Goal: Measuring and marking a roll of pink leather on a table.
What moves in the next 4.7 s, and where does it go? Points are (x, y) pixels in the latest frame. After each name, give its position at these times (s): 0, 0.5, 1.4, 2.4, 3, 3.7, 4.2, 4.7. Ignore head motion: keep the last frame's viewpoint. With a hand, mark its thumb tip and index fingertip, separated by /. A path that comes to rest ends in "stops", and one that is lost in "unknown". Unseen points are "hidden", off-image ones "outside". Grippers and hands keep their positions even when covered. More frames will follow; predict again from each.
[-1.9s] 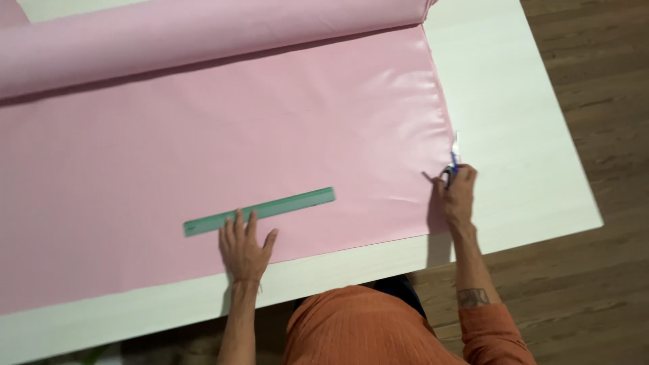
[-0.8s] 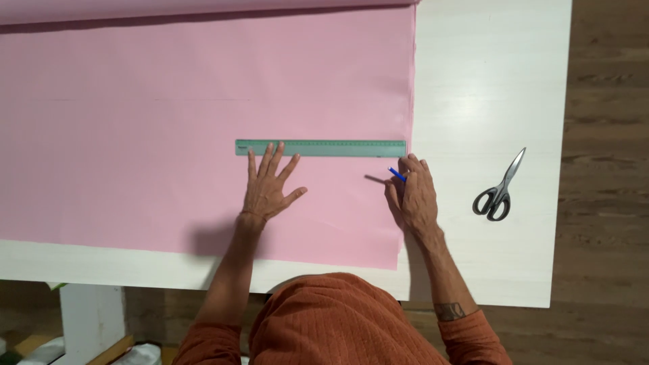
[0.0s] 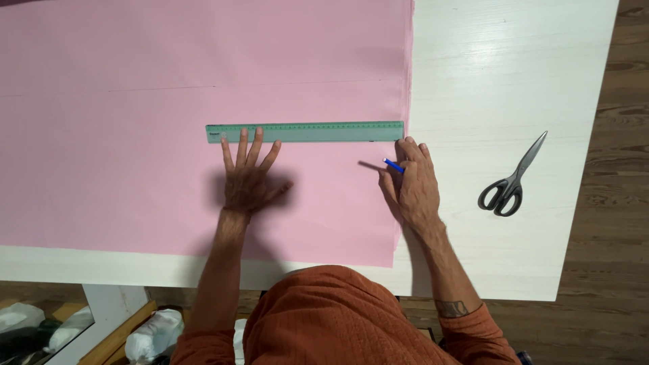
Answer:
green plastic ruler: (305, 132) (307, 131) (315, 130) (335, 125) (336, 123) (321, 125) stops
blue pen: (396, 166) (399, 166) (428, 130) (259, 113) stops
left hand: (296, 183)/(281, 142) (297, 183)/(282, 141) (297, 183)/(281, 141) (306, 185)/(296, 153) (304, 185)/(297, 153) (297, 183)/(284, 143) stops
right hand: (381, 170)/(399, 167) (383, 169)/(402, 167) (408, 130)/(397, 141) (239, 119)/(249, 114) (237, 117)/(247, 113) (243, 115)/(251, 112) (235, 119)/(246, 112) (238, 114)/(247, 111)

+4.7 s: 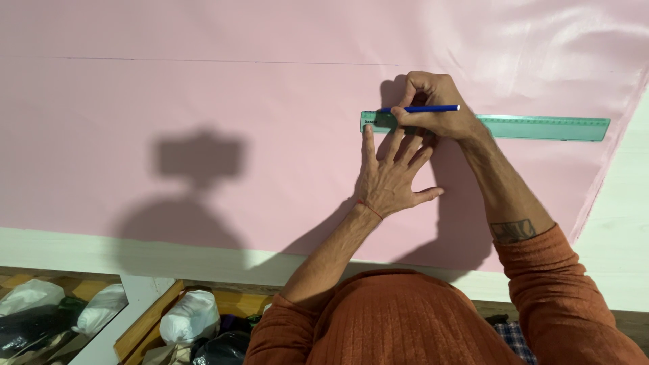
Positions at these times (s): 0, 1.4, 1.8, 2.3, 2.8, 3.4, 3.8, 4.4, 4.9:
green plastic ruler: (485, 126) (487, 126) (490, 124) (492, 124) (490, 126) (471, 142) (390, 146) (385, 154) (390, 153)
blue pen: (419, 108) (413, 111) (413, 109) (415, 108) (413, 111) (508, 150) (512, 191) stops
left hand: (439, 189)/(430, 145) (442, 192)/(426, 151) (441, 192)/(427, 151) (441, 193)/(428, 152) (439, 195)/(427, 153) (427, 200)/(422, 148) (357, 199)/(350, 152) (356, 203)/(349, 163) (363, 198)/(353, 158)
right hand: (394, 113)/(403, 110) (388, 114)/(398, 110) (387, 114)/(399, 110) (387, 111)/(400, 108) (388, 112)/(399, 109) (499, 110)/(492, 102) (499, 168)/(500, 155) (483, 172)/(486, 167) (495, 167)/(490, 163)

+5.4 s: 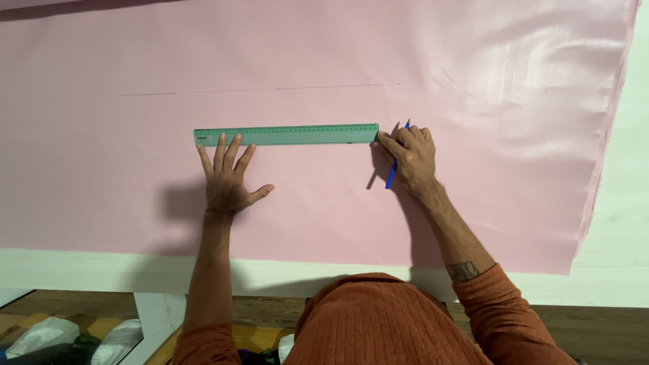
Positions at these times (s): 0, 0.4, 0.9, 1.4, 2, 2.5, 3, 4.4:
green plastic ruler: (286, 135) (286, 135) (285, 140) (309, 149) (299, 144) (304, 147) (274, 147) (304, 143)
blue pen: (396, 158) (394, 156) (400, 165) (234, 144) (234, 133) (235, 132) (241, 129) (242, 126)
left hand: (274, 184)/(256, 144) (275, 185)/(254, 145) (271, 193)/(252, 153) (282, 206)/(273, 173) (269, 198)/(274, 172) (281, 199)/(277, 171) (264, 203)/(247, 158) (279, 202)/(273, 167)
right hand: (379, 138)/(377, 136) (377, 138)/(373, 135) (378, 148)/(379, 139) (210, 152)/(219, 144) (213, 138)/(222, 134) (216, 139)/(224, 136) (222, 139)/(229, 134) (222, 134)/(229, 131)

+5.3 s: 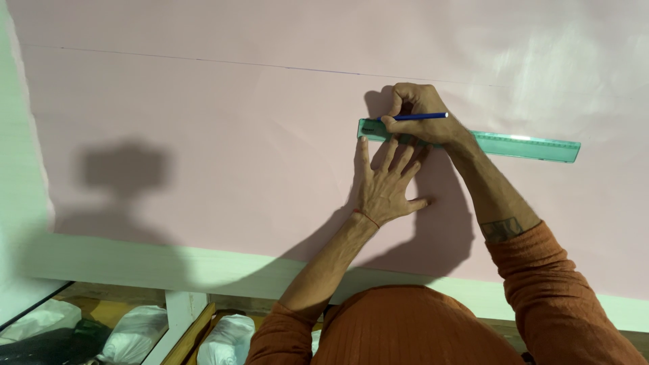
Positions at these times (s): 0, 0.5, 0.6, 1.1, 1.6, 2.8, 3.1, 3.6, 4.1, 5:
green plastic ruler: (469, 142) (475, 141) (477, 140) (481, 137) (481, 138) (400, 188) (364, 181) (368, 176) (368, 169) (367, 163)
blue pen: (415, 117) (412, 118) (413, 118) (418, 116) (419, 118) (514, 247) (484, 242) (469, 231) (472, 223) (473, 220)
left hand: (426, 202)/(416, 164) (434, 198)/(420, 167) (432, 197)/(421, 168) (442, 196)/(421, 168) (448, 196)/(423, 169) (371, 232)/(361, 187) (338, 229)/(329, 189) (338, 221)/(331, 179) (342, 217)/(333, 175) (346, 211)/(338, 170)
right hand: (385, 122)/(394, 120) (381, 120)/(392, 118) (383, 120)/(394, 118) (386, 117)/(396, 116) (387, 118)/(397, 116) (515, 215)/(520, 204) (477, 217)/(472, 205) (477, 201)/(464, 189) (474, 191)/(464, 180) (462, 182)/(464, 178)

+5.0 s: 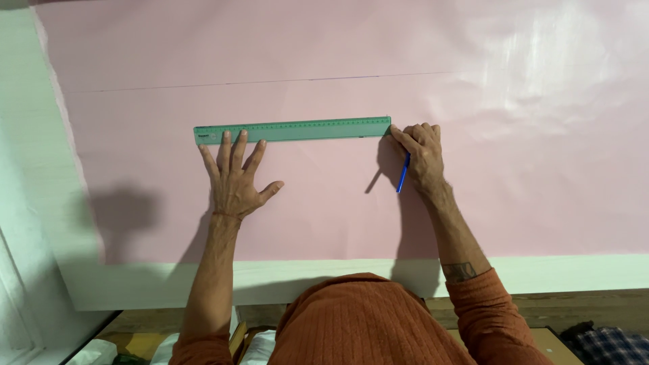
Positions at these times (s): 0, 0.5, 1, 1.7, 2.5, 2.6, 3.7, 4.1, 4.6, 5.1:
green plastic ruler: (293, 131) (293, 130) (294, 127) (342, 129) (330, 126) (332, 126) (334, 129) (335, 126) (337, 126) (344, 124)
blue pen: (405, 169) (404, 169) (403, 167) (275, 119) (280, 119) (280, 120) (282, 117) stops
left hand: (283, 181)/(266, 142) (283, 180)/(266, 140) (282, 181)/(265, 141) (310, 188)/(300, 165) (294, 172)/(298, 170) (295, 173)/(297, 172) (323, 181)/(312, 153) (320, 176)/(308, 161) (321, 177)/(311, 157) (308, 173)/(309, 168)
right hand: (388, 135)/(389, 131) (388, 135)/(387, 132) (389, 135)/(387, 132) (245, 130)/(253, 121) (253, 126)/(261, 121) (254, 126)/(262, 122) (254, 126)/(261, 122) (253, 125)/(261, 121) (256, 125)/(261, 121) (249, 126)/(255, 120)

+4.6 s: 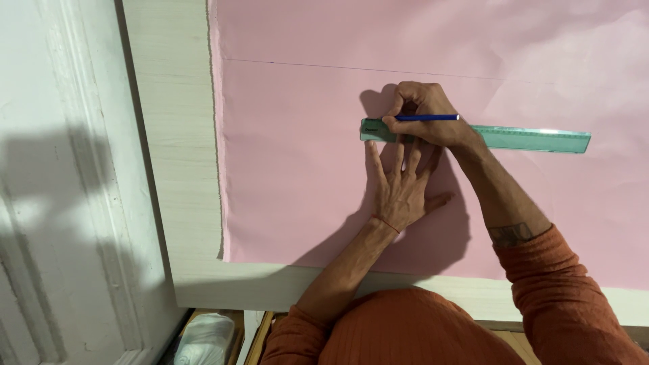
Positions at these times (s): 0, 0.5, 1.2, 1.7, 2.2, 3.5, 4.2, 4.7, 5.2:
green plastic ruler: (476, 137) (483, 136) (481, 138) (484, 139) (484, 154) (489, 248) outside outside outside
blue pen: (423, 118) (421, 117) (420, 119) (421, 118) (518, 169) (617, 266) outside outside outside
left hand: (444, 191)/(431, 166) (427, 184)/(421, 177) (437, 186)/(419, 184) (430, 184)/(418, 182) (443, 212)/(444, 166) (469, 307)/(461, 260) outside outside (634, 289)/(642, 262)
right hand: (387, 124)/(394, 120) (380, 124)/(388, 119) (379, 122)/(388, 118) (382, 123)/(390, 117) (498, 135)/(481, 131) (584, 264)/(594, 245) outside outside outside

